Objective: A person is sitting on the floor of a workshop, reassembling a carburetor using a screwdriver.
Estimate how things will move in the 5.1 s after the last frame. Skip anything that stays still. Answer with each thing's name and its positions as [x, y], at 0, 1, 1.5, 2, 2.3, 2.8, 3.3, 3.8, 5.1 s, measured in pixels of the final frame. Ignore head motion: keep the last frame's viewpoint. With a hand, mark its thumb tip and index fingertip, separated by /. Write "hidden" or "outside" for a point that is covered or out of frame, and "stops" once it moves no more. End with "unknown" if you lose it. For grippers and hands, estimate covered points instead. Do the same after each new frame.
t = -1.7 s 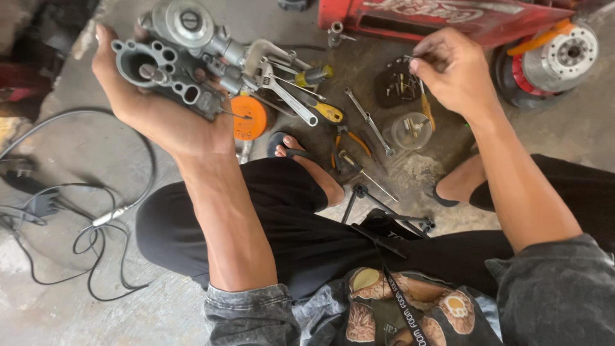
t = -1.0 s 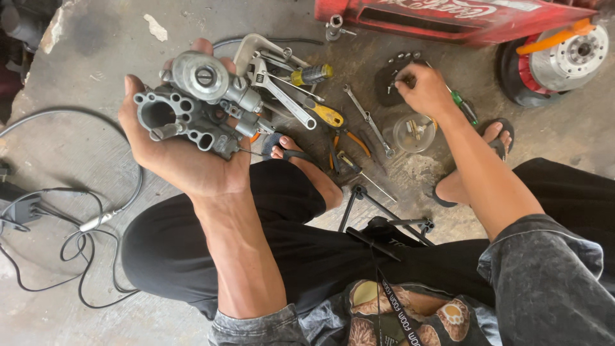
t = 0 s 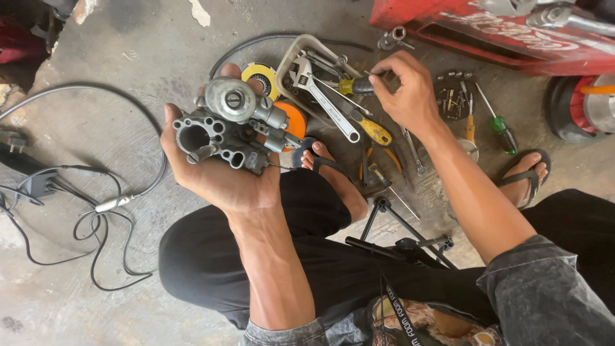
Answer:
grey metal carburetor: [229, 125] [246, 111] [247, 112] [252, 107] [251, 107] [245, 113] [247, 110] [250, 106] [249, 105]
silver adjustable wrench: [323, 101] [323, 101] [323, 101] [323, 101] [319, 95] [322, 74] [324, 74] [324, 73] [322, 95]
flat metal tool with yellow handle: [374, 131] [374, 131] [374, 131] hidden hidden hidden hidden hidden [339, 109]
left hand: [167, 113]/[216, 95] [183, 95]/[224, 82] [182, 96]/[224, 85] [189, 89]/[231, 77] [186, 91]/[230, 79] [179, 95]/[224, 82] [182, 92]/[227, 76] stops
right hand: [373, 75]/[374, 74] [322, 122]/[329, 90] [339, 126]/[328, 113] [325, 135]/[329, 120] [351, 125]/[328, 111] [341, 87]/[328, 74] [347, 91]/[334, 75] [348, 88]/[337, 76] [346, 135]/[332, 121]

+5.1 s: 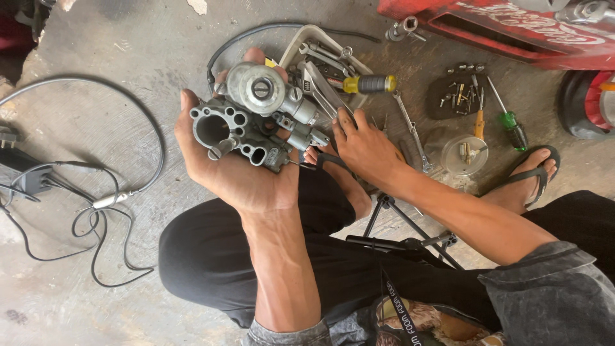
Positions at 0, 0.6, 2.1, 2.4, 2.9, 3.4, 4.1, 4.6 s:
grey metal carburetor: [253, 117] [263, 111] [245, 116] [243, 115] [240, 119] [227, 120] [226, 120] [233, 120]
silver adjustable wrench: [327, 94] [322, 92] [326, 85] [327, 83] [329, 108] [338, 118] stops
flat metal tool with yellow handle: [344, 108] [340, 101] hidden hidden [366, 159] stops
left hand: [182, 102]/[231, 83] [202, 92]/[251, 70] [170, 100]/[217, 82] [170, 98]/[217, 83] [175, 103]/[220, 79] [169, 108]/[220, 67] [169, 109]/[222, 67] [176, 108]/[219, 74]
right hand: [351, 135]/[337, 119] [325, 135]/[332, 120] [353, 126]/[337, 120] [348, 132]/[336, 120] [327, 106]/[333, 110] [304, 58]/[309, 74] [310, 50]/[308, 66] [307, 59]/[309, 63]

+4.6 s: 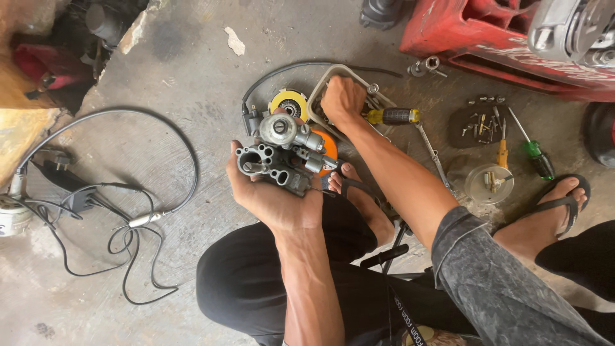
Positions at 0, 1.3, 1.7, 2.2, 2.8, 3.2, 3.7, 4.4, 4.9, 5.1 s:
grey metal carburetor: [279, 154] [505, 248] [523, 252] [550, 276] [553, 262] [546, 247] [547, 244] [554, 250] [558, 255] [558, 255]
long metal screw: hidden outside outside outside outside [610, 287] [602, 285] [589, 279] stops
left hand: [233, 144]/[269, 115] [472, 205]/[504, 211] [487, 203]/[526, 215] [500, 240]/[538, 244] [524, 228]/[545, 229] [536, 218]/[543, 210] [538, 217]/[531, 211] [553, 229]/[538, 215] [558, 233]/[536, 221] [558, 234]/[539, 221]
right hand: [333, 92]/[334, 96] outside outside outside outside outside outside [599, 295]/[614, 289] [602, 287]/[610, 305] [592, 290]/[602, 284]

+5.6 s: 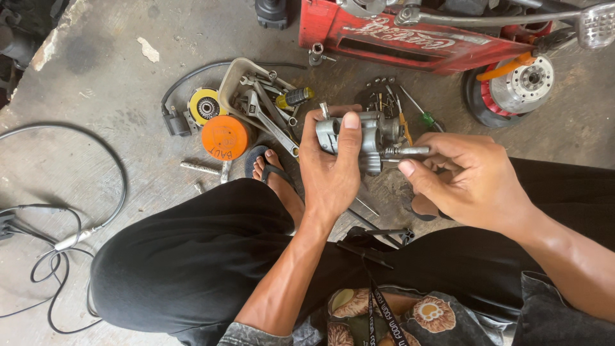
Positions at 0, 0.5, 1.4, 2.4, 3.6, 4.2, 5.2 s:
grey metal carburetor: [363, 138] [361, 138] [364, 137] [367, 140] [375, 146] [376, 147] [379, 149]
long metal screw: [392, 161] [392, 159] [394, 158] [394, 164] [412, 139] stops
left hand: [350, 116]/[351, 118] [348, 116]/[348, 117] [353, 115]/[350, 115] [352, 116]/[356, 120] [365, 118]/[375, 126] [368, 121]/[377, 124] [371, 122]/[379, 125]
right hand: [404, 165]/[414, 175] [402, 167]/[405, 161] [406, 170]/[405, 151] [407, 177]/[406, 172] [423, 146]/[428, 132] [429, 138]/[449, 165] [423, 143]/[435, 159]

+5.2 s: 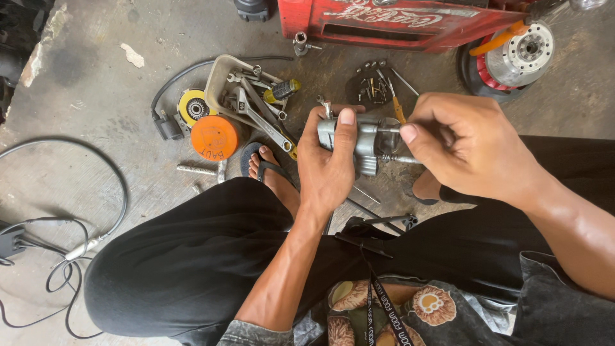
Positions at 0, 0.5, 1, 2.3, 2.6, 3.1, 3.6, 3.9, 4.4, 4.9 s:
grey metal carburetor: [360, 139] [360, 139] [359, 138] [335, 128] [343, 129] [350, 131] [357, 134] [361, 134] [364, 135] [371, 137]
yellow flathead screwdriver: [397, 106] [397, 106] [397, 106] [397, 106] [398, 103] [414, 108] [475, 103] [538, 108] [541, 114] [576, 94]
long metal screw: [389, 130] [390, 129] [395, 129] [342, 103] [351, 105] [363, 107] [373, 110] [375, 108] [377, 111] [382, 111]
left hand: [348, 112]/[359, 115] [347, 111]/[358, 115] [347, 110]/[358, 116] [297, 95]/[332, 101] [310, 93]/[340, 102] [317, 94]/[342, 109] [325, 100]/[355, 112] [328, 98]/[357, 109] [333, 97]/[361, 110] [343, 103]/[362, 118]
right hand: [404, 130]/[417, 145] [407, 125]/[427, 147] [421, 124]/[413, 132] [412, 92]/[410, 91] [401, 113]/[393, 108] [403, 115]/[410, 103] [465, 123]/[479, 77] [505, 118]/[510, 90] [506, 116]/[525, 103] [534, 91]/[561, 73]

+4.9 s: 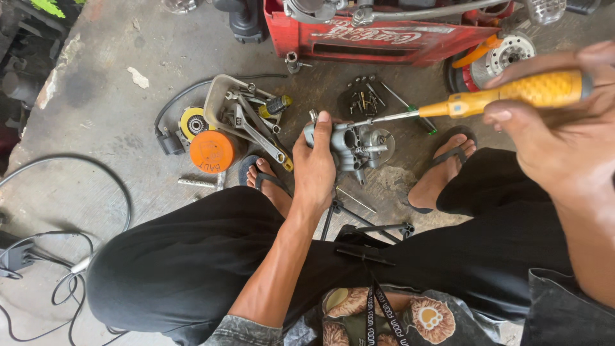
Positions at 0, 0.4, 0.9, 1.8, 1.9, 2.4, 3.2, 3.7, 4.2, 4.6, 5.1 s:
grey metal carburetor: [352, 147] [365, 155] [363, 159] [366, 160] [366, 160] [365, 159] [365, 159] [365, 159] [364, 159] [357, 157] [357, 156]
yellow flathead screwdriver: [476, 102] [473, 89] [430, 107] [445, 99] [450, 107] [448, 101] [451, 105] [452, 102] [446, 122] [432, 135] [448, 145]
left hand: [323, 117]/[343, 130] [336, 122]/[352, 139] [335, 126]/[354, 142] [337, 126]/[354, 142] [337, 125]/[355, 140] [337, 126]/[353, 143] [337, 127]/[352, 143] [338, 126]/[351, 143] [338, 126]/[352, 143] [335, 125]/[345, 140] [335, 128]/[350, 135]
right hand: [488, 100]/[509, 84] [479, 84]/[584, 24] [461, 92]/[567, 30] [470, 92]/[540, 39] [460, 94]/[523, 56] [478, 90]/[570, 41] [470, 93]/[569, 42] [483, 99]/[572, 46] [463, 106]/[565, 68] [435, 120]/[521, 96] [427, 128]/[479, 108]

